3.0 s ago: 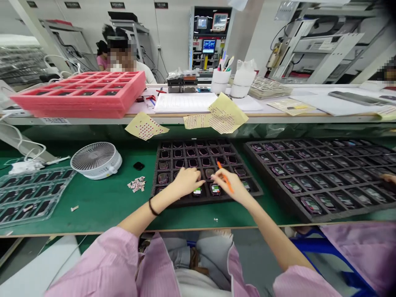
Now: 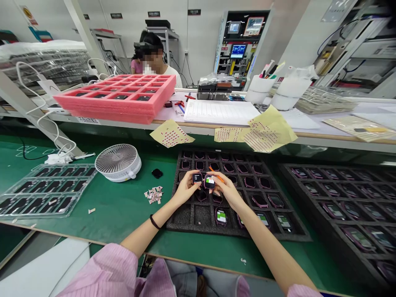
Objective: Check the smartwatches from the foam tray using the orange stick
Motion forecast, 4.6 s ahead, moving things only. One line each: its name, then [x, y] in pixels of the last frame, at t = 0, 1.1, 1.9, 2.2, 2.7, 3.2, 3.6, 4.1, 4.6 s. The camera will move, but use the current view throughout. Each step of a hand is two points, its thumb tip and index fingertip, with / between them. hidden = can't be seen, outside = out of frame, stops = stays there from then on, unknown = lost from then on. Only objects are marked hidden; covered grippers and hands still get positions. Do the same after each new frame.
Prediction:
left hand: [202, 183]/[200, 173] [200, 179]/[199, 173] [197, 176]/[199, 173] [198, 178]/[198, 171] [200, 179]/[198, 171] [202, 181]/[199, 172] [197, 175]/[198, 173] [201, 181]/[198, 172] [199, 179]/[198, 170]

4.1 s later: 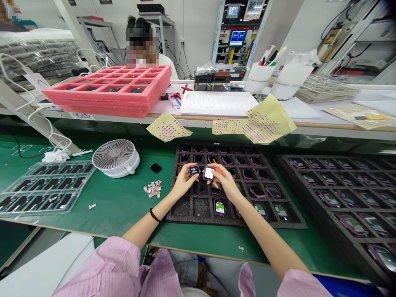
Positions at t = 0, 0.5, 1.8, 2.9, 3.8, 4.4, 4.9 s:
right hand: [211, 171]/[208, 166] [210, 171]/[208, 166] [209, 172]/[208, 168] [212, 169]/[209, 169] [206, 177]/[209, 166] [209, 171]/[210, 171] [206, 177]/[206, 165]

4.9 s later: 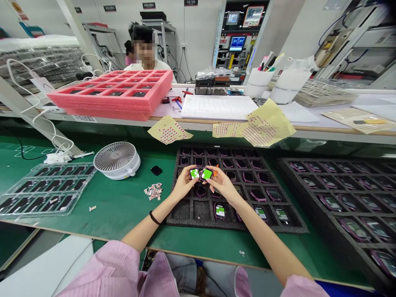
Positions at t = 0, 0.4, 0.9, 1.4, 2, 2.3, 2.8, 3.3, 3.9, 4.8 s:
left hand: [200, 178]/[196, 167] [199, 175]/[196, 170] [201, 178]/[198, 169] [197, 172]/[196, 173] [199, 176]/[197, 164] [198, 175]/[196, 166] [198, 175]/[197, 167] [196, 172]/[196, 166] [194, 172]/[196, 166] [200, 179]/[195, 166]

